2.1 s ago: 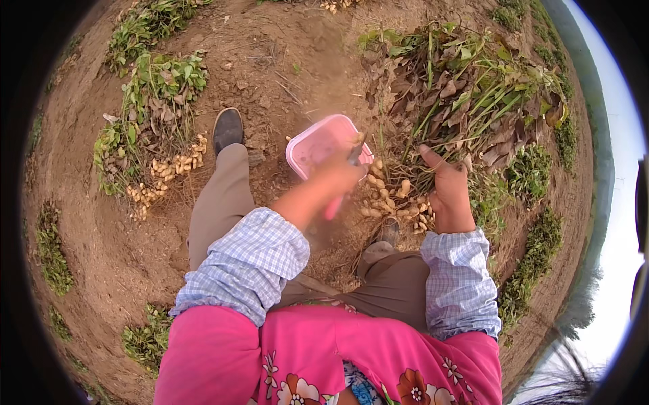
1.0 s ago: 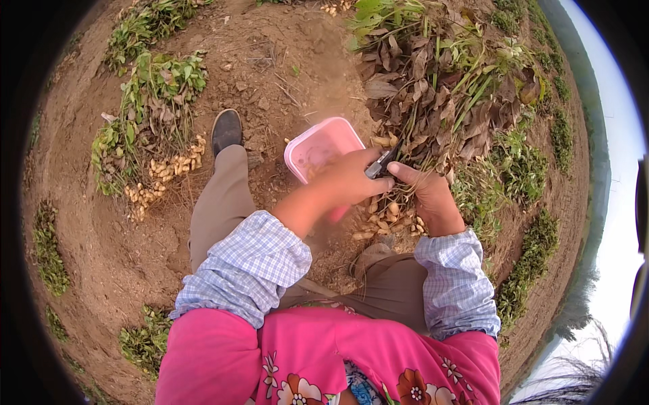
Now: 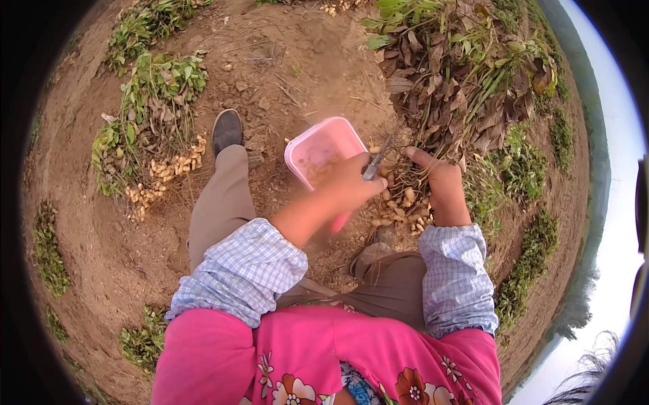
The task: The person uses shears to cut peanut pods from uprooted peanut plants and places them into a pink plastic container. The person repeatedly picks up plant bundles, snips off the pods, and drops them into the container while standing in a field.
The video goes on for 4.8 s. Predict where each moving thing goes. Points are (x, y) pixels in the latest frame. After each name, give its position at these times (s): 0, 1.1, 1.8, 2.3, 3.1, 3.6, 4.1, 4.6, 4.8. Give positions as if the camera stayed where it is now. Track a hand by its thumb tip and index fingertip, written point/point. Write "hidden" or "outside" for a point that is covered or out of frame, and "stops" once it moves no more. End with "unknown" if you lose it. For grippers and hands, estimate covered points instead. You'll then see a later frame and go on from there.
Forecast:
pruning shears with pink handle: (369, 173) (358, 172) (366, 173) (374, 177) (364, 171) (356, 173) (347, 173) (364, 166) (378, 189)
bundle of uprooted peanut plants: (456, 101) (434, 94) (451, 99) (453, 101) (441, 99) (419, 101) (454, 103) (482, 109) (492, 120)
left hand: (381, 184)/(375, 170) (377, 175)/(372, 174) (379, 172)/(384, 174) (383, 176)/(390, 182) (375, 167)/(381, 170) (371, 173)/(369, 174) (363, 172)/(360, 169) (382, 171)/(381, 168) (396, 202)/(398, 199)
right hand: (414, 151)/(409, 152) (395, 156)/(400, 142) (415, 151)/(414, 147) (417, 151)/(413, 149) (409, 159)/(405, 157) (387, 172)/(389, 157) (415, 162)/(413, 155) (436, 146)/(435, 142) (445, 141)/(445, 139)

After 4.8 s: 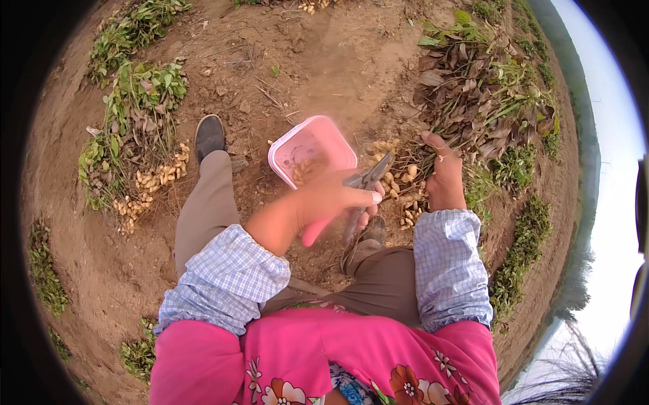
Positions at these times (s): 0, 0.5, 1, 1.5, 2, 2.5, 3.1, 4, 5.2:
pruning shears with pink handle: (360, 186) (368, 176) (354, 166) (332, 152) (348, 165) (362, 169) (346, 158) (356, 185) (353, 185)
bundle of uprooted peanut plants: (475, 109) (461, 92) (465, 94) (481, 112) (490, 113) (480, 105) (485, 105) (491, 104) (491, 102)
left hand: (378, 199)/(381, 195) (381, 184)/(373, 161) (374, 178)/(369, 162) (343, 163)/(333, 149) (371, 179)/(370, 161) (374, 180)/(366, 160) (368, 168)/(363, 152) (377, 195)/(375, 194) (374, 200)/(373, 198)
right hand: (427, 134)/(427, 131) (389, 141)/(390, 138) (400, 132)/(401, 131) (436, 131)/(434, 128) (443, 130)/(440, 128) (414, 130)/(414, 127) (422, 128)/(421, 124) (418, 133)/(429, 123) (432, 131)/(431, 125)

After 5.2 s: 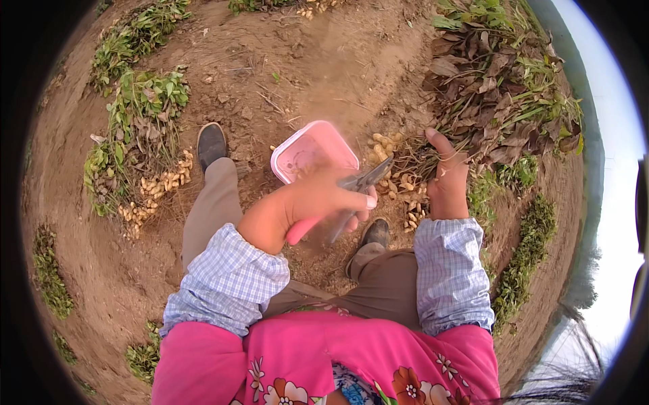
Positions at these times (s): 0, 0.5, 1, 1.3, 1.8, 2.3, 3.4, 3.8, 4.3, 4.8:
pruning shears with pink handle: (352, 188) (353, 196) (354, 176) (352, 177) (341, 179) (341, 180) (343, 181) (345, 182) (331, 177) (340, 177)
bundle of uprooted peanut plants: (489, 101) (488, 101) (479, 93) (470, 89) (436, 84) (412, 79) (424, 84) (424, 83) (442, 91) (461, 98)
left hand: (373, 204)/(373, 201) (375, 207)/(369, 209) (376, 178)/(374, 179) (368, 185)/(359, 180) (361, 178)/(360, 179) (356, 183)/(354, 185) (359, 182)/(358, 185) (359, 184)/(359, 188) (347, 177)/(345, 176) (360, 181)/(358, 180)
right hand: (430, 133)/(430, 127) (423, 134)/(423, 127) (408, 133)/(411, 126) (396, 139)/(404, 129) (374, 147)/(370, 141) (365, 154)/(368, 143) (375, 154)/(377, 147) (378, 151)/(380, 147) (391, 150)/(394, 145) (411, 142)/(412, 136)

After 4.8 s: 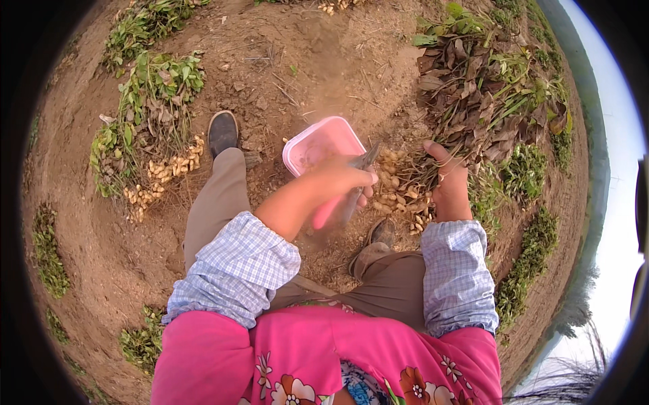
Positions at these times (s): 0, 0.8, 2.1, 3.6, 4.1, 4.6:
pruning shears with pink handle: (355, 174) (360, 172) (356, 168) (352, 170) (348, 175) (337, 170)
bundle of uprooted peanut plants: (479, 106) (454, 98) (456, 95) (444, 97) (409, 94) (480, 105)
left hand: (375, 179)/(373, 178) (379, 175)/(378, 174) (368, 169)/(371, 174) (362, 174)/(362, 175) (357, 175)/(357, 177) (351, 168)/(348, 163)
right hand: (427, 145)/(428, 139) (406, 149)/(403, 145) (400, 153)/(404, 146) (396, 143)/(406, 143) (367, 167)/(380, 155) (434, 143)/(430, 137)

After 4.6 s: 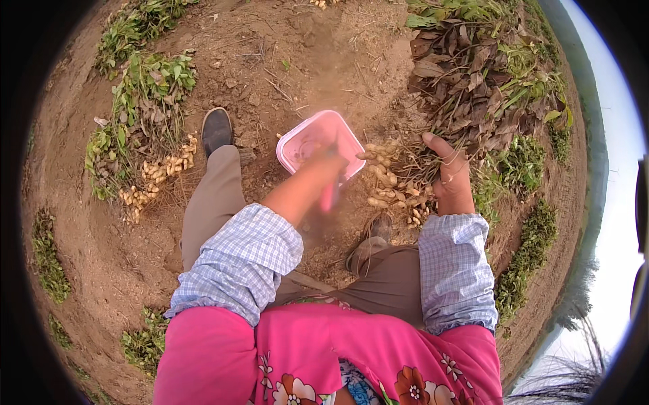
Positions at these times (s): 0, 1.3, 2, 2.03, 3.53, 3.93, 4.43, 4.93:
pruning shears with pink handle: (332, 164) (356, 172) (351, 160) (349, 158) (345, 138) (353, 132) (370, 139) (322, 108)
bundle of uprooted peanut plants: (477, 96) (463, 81) (439, 79) (438, 79) (418, 83) (407, 78) (432, 98) (481, 108)
left hand: (345, 162)/(342, 157) (373, 182)/(372, 189) (365, 160)/(368, 165) (365, 159)/(366, 163) (381, 135)/(367, 107) (385, 127)/(363, 105) (408, 156)/(403, 123) (350, 112)/(357, 100)
right hand: (430, 135)/(426, 129) (418, 148)/(413, 138) (393, 148)/(387, 138) (389, 148)/(384, 139) (377, 157)/(380, 123) (368, 158)/(386, 122) (403, 159)/(403, 115) (444, 129)/(441, 125)

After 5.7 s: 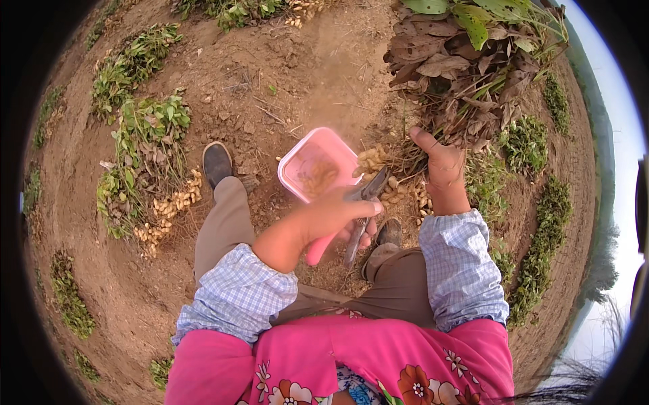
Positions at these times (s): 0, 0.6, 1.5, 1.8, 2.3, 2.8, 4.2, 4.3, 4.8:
pruning shears with pink handle: (362, 200) (354, 190) (342, 190) stops
bundle of uprooted peanut plants: (461, 81) (438, 77) (383, 91) (380, 92) (378, 93) (370, 95) (370, 97) (371, 97) (388, 96)
left hand: (379, 208)/(378, 209) (375, 188)/(374, 191) (356, 194)/(354, 197) (358, 187)/(354, 197) (356, 189)/(354, 197) (357, 189)/(354, 195) (350, 196)/(343, 193) (350, 195)/(343, 190) (355, 200)/(347, 183)
right hand: (416, 132)/(425, 110) (398, 136)/(406, 114) (364, 150)/(363, 133) (364, 151)/(362, 135) (360, 154)/(362, 139) (356, 157)/(355, 140) (355, 160)/(358, 150) (355, 158)/(357, 148) (369, 147)/(370, 147)

